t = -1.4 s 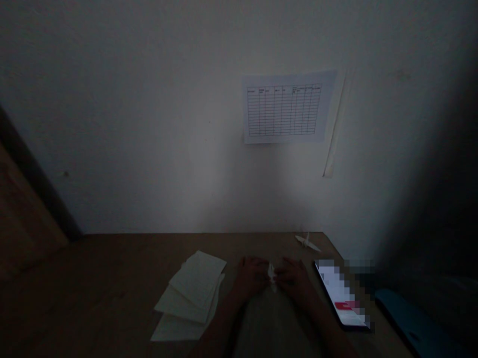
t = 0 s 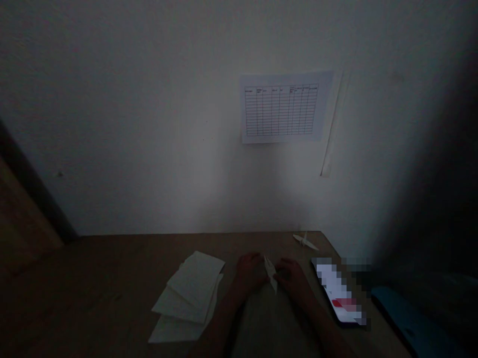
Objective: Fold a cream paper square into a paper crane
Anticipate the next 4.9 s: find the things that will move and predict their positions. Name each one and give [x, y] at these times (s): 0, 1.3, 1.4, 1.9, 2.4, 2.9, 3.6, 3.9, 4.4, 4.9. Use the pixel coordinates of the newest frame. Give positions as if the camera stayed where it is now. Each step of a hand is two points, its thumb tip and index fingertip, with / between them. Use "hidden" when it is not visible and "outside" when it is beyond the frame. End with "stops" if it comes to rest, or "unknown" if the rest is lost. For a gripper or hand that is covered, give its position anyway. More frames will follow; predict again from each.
left hand: [266, 280]/[263, 259] [264, 263]/[264, 264] [265, 265]/[266, 266] [270, 267]/[270, 268] [272, 268]/[271, 268] [272, 270]/[271, 269] [269, 272]/[271, 270] [270, 271]/[271, 270] stops

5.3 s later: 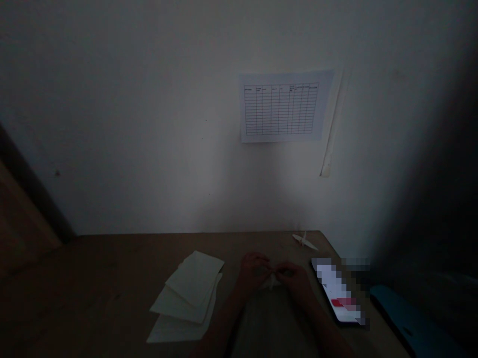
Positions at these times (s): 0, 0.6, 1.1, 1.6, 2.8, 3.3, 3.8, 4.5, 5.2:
cream paper crane: [272, 281] [271, 283] [271, 283] [271, 284] [274, 279] [277, 280] [278, 281] [275, 274] [273, 262]
left hand: [272, 271]/[271, 269] [268, 272]/[270, 274] [268, 270]/[271, 269] [267, 270]/[269, 270] [270, 267]/[269, 267] [273, 270]/[270, 269] [273, 270]/[271, 268] [265, 264]/[265, 264] [264, 262]/[264, 262]
right hand: [276, 272]/[273, 272] [275, 273]/[274, 274] [276, 273]/[274, 272] [276, 274]/[273, 274] [277, 269]/[274, 264] [280, 268]/[276, 270] [280, 267]/[278, 271] [279, 267]/[278, 259] [280, 267]/[279, 262]

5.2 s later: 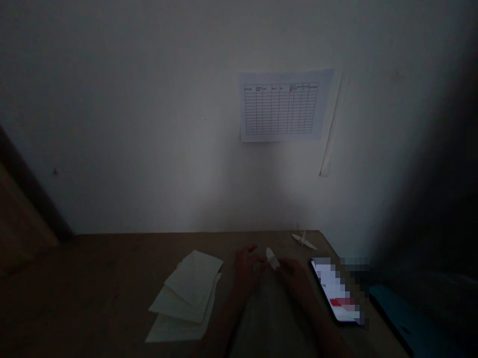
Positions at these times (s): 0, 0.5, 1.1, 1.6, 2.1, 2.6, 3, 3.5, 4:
cream paper crane: [273, 262] [272, 269] [271, 274] [269, 275] [270, 276] [270, 273] stops
left hand: [263, 262]/[263, 261] [260, 266]/[262, 263] [264, 273]/[263, 272] [263, 273]/[263, 275] [262, 272]/[262, 273] [261, 270]/[261, 272] [259, 272]/[260, 272] [258, 271]/[258, 272] [259, 268]/[259, 270]
right hand: [279, 267]/[278, 262] [281, 268]/[278, 267] [277, 272]/[274, 268] [277, 271]/[276, 275] [278, 270]/[277, 275] [280, 269]/[278, 273] stops

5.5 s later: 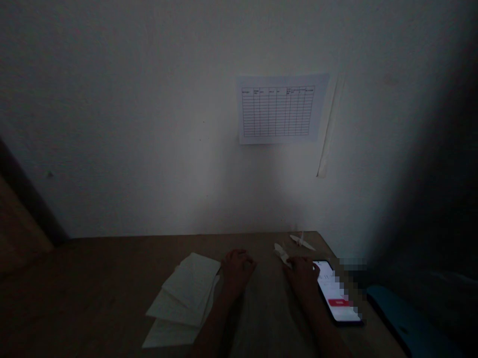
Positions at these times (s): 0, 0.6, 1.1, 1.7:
cream paper crane: [282, 255] [292, 247] stops
left hand: [252, 263]/[252, 263] [252, 265]/[252, 265] [252, 267]/[252, 265] [259, 274]/[258, 264]
right hand: [289, 265]/[288, 262] [303, 259]/[300, 259] [304, 258]/[300, 254] [303, 259]/[302, 254]

